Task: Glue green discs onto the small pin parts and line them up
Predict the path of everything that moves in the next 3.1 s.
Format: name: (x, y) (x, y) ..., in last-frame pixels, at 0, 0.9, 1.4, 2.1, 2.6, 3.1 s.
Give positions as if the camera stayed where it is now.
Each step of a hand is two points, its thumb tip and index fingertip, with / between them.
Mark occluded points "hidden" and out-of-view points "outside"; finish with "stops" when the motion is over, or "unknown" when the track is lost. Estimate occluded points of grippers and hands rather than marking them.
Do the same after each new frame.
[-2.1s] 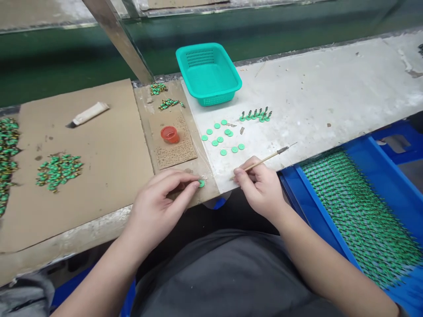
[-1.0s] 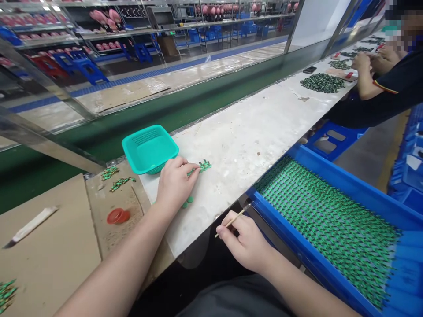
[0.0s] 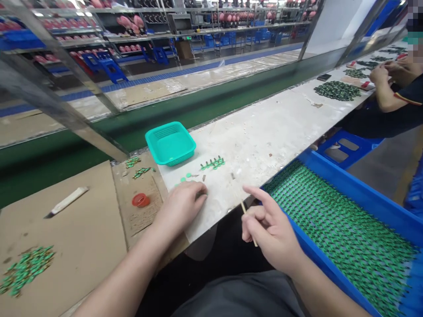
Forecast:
thin wooden glue applicator: (247, 218) (172, 203) (172, 202) (144, 182) (142, 186) (150, 192)
left hand: (205, 197)/(207, 198) (141, 264)/(150, 254) (137, 267)/(148, 257) (142, 267)/(153, 255) unknown
right hand: (243, 215)/(236, 198) (161, 196)/(182, 197) (166, 192)/(175, 200) (132, 194)/(138, 200) (132, 198)/(137, 206) (140, 208)/(137, 213)

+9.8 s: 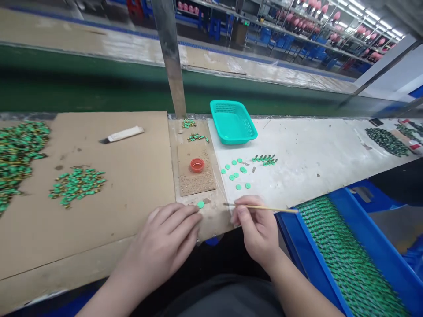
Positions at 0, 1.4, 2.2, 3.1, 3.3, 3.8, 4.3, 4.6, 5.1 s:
thin wooden glue applicator: (260, 208) (244, 232) (251, 249) (250, 187) (250, 188) (253, 198) (236, 195) (237, 198) (218, 192)
green and gold pin part: hidden hidden (215, 245) (206, 206) (206, 206) (209, 208) stops
left hand: (193, 224)/(203, 218) (44, 203)/(51, 207) (213, 250)/(209, 244) (204, 207)/(207, 206) (203, 207)/(208, 205) (208, 211)/(210, 209) (207, 209)/(210, 207) (209, 209)/(212, 207) (207, 209)/(210, 210)
right hand: (240, 208)/(235, 209) (230, 220)/(232, 224) (218, 261)/(235, 243) (244, 198)/(241, 194) (243, 201)/(240, 198) (244, 204)/(242, 209) (216, 205)/(217, 213) (214, 208)/(216, 213) (208, 204)/(208, 210)

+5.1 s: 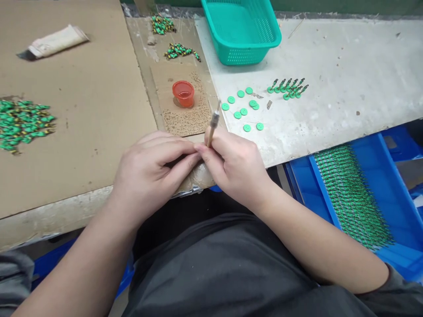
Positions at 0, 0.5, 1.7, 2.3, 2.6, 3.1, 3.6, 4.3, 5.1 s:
thin wooden glue applicator: (212, 128) (234, 122) (230, 115) (291, 136) (286, 142) (309, 170) (318, 171) (330, 171) (358, 177)
small green disc: (204, 155) (202, 154) (204, 155) (201, 154) (186, 156) (212, 153) hidden hidden hidden
green and gold pin part: (203, 155) (203, 155) (204, 154) (204, 152) (183, 146) (231, 131) hidden hidden hidden
left hand: (199, 153)/(204, 154) (200, 157)/(206, 148) (202, 156)/(203, 154) (203, 153)/(209, 153) (180, 140)/(179, 142) (244, 119)/(221, 134) (288, 80)/(277, 89) (262, 114)/(256, 117) (183, 153)/(197, 148)
right hand: (197, 145)/(199, 154) (212, 142)/(219, 156) (206, 134)/(211, 151) (261, 141)/(258, 153) (258, 147)/(255, 156) (289, 170)/(282, 185) (306, 171)/(299, 182) (321, 172)/(311, 184) (328, 165)/(302, 169)

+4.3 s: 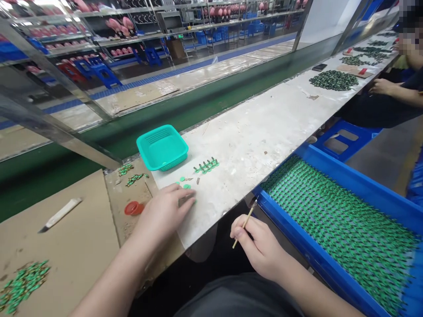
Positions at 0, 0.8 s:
thin wooden glue applicator: (245, 222) (174, 266)
left hand: (192, 197)/(194, 196) (134, 261)/(149, 248)
right hand: (235, 228)/(235, 241) (158, 265)/(159, 268)

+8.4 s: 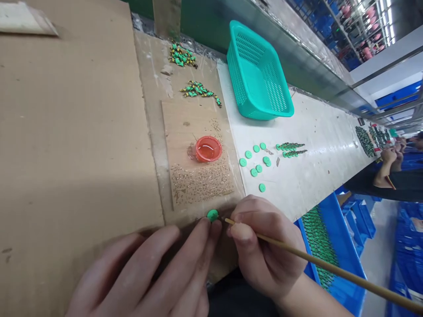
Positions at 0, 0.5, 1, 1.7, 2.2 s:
thin wooden glue applicator: (311, 259) (306, 256) (331, 229) (275, 280) (253, 280)
right hand: (239, 227)/(229, 238) (233, 225)/(225, 235) (272, 220)/(262, 231) (242, 263)/(233, 269) (224, 268)/(220, 276)

